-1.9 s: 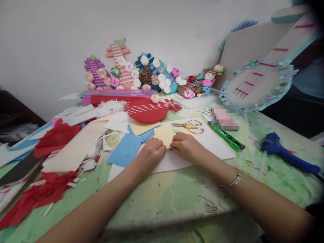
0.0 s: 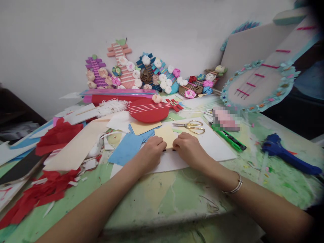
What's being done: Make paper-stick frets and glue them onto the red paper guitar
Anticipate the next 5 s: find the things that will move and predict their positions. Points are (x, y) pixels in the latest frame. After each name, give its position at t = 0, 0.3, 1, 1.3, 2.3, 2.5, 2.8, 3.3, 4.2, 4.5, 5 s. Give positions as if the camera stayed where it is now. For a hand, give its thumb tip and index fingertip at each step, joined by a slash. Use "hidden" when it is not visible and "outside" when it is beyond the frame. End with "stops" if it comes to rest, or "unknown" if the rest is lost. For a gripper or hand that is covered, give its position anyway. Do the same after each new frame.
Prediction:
left hand: (162, 148)/(164, 153) (161, 148)/(164, 153) (161, 149)/(164, 154) (164, 149)/(166, 154) (166, 149)/(163, 155) (168, 150)/(165, 155) (166, 149)/(164, 155) (162, 149)/(164, 153) (168, 150)/(163, 157) stops
right hand: (177, 144)/(176, 149) (173, 146)/(173, 150) (171, 147)/(170, 152) (174, 149)/(169, 153) (174, 148)/(172, 152) (175, 147)/(172, 152) (173, 147)/(173, 152) (174, 147)/(172, 151) (172, 146)/(175, 150) (171, 146)/(173, 151) (168, 150)/(174, 152)

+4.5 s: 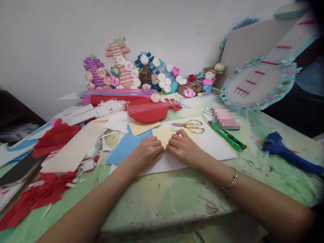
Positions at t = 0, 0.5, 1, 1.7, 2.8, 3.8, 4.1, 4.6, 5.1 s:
pale yellow paper sheet: (164, 136) (164, 136) (165, 136) (165, 136) (162, 133) (164, 125) (163, 127) stops
left hand: (164, 149)/(159, 157) (165, 150)/(159, 157) (162, 146)/(157, 153) (162, 147)/(157, 153) (159, 140)/(161, 141) (165, 143)/(164, 139) (166, 146)/(166, 142) (166, 147)/(167, 146) (165, 150)/(164, 155)
right hand: (170, 146)/(172, 151) (167, 150)/(172, 152) (170, 144)/(174, 147) (172, 145)/(177, 150) (173, 141)/(171, 144) (171, 143)/(170, 146) (172, 149)/(169, 150) (173, 147)/(171, 148) (172, 145)/(171, 146)

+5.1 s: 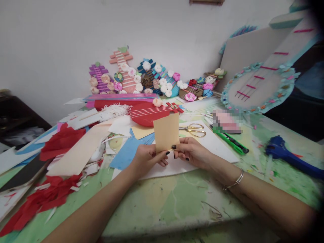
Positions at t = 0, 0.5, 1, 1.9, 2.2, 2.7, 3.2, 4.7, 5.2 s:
pale yellow paper sheet: (167, 133) (165, 133) (163, 130) (165, 134) (166, 133) (167, 131) (168, 132) (171, 130) (173, 131)
left hand: (168, 153)/(166, 159) (167, 154)/(162, 166) (168, 148)/(164, 160) (170, 151)/(166, 160) (170, 149)/(167, 158) (169, 147)/(168, 152) (170, 149)/(167, 153) (167, 149)/(167, 149) (171, 150)/(168, 153)
right hand: (174, 149)/(173, 150) (173, 146)/(171, 149) (173, 142)/(174, 148) (172, 151)/(172, 155) (171, 151)/(171, 154) (175, 149)/(172, 149) (174, 149)/(175, 152) (175, 152)/(172, 152) (178, 151)/(181, 152)

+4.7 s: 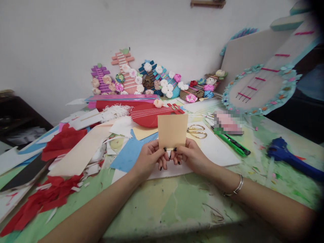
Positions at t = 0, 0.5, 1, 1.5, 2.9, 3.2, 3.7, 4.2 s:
left hand: (168, 150)/(168, 151) (173, 152)/(169, 154) (170, 149)/(165, 155) (168, 147)/(166, 151) (168, 148)/(163, 155) (166, 144)/(163, 152) (168, 147)/(165, 150) (168, 148)/(166, 149)
right hand: (176, 154)/(173, 153) (179, 152)/(182, 153) (176, 151)/(174, 153) (174, 148)/(174, 151) (176, 153)/(173, 152) (173, 148)/(171, 151) stops

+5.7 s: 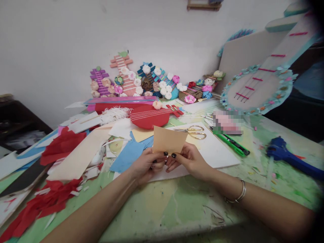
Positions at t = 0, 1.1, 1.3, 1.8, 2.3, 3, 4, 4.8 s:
left hand: (167, 156)/(163, 159) (162, 155)/(159, 158) (161, 157)/(151, 158) (163, 155)/(155, 157) (166, 151)/(163, 157) (164, 145)/(161, 153) (165, 148)/(168, 152) (166, 149)/(166, 149)
right hand: (171, 154)/(169, 151) (174, 152)/(172, 149) (173, 153)/(171, 149) (174, 152)/(172, 148) (178, 155)/(173, 152) (170, 150)/(168, 151) (174, 154)/(174, 155) (176, 153)/(176, 154)

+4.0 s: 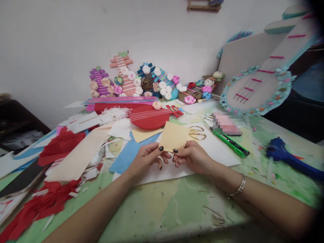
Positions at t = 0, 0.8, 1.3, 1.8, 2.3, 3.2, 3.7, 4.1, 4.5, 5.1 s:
left hand: (165, 148)/(168, 152) (167, 149)/(166, 150) (165, 150)/(162, 151) (162, 144)/(158, 147) (163, 146)/(158, 147) (164, 147)/(153, 144) (164, 150)/(161, 147) (163, 147)/(158, 149) (162, 145)/(156, 148) (161, 144)/(154, 139)
right hand: (174, 155)/(175, 156) (177, 154)/(177, 154) (175, 154)/(176, 157) (170, 149)/(172, 157) (172, 149)/(172, 155) (171, 151)/(168, 157) (173, 152)/(173, 159) (172, 152)/(169, 155) (169, 156)/(164, 152) (169, 156)/(165, 159)

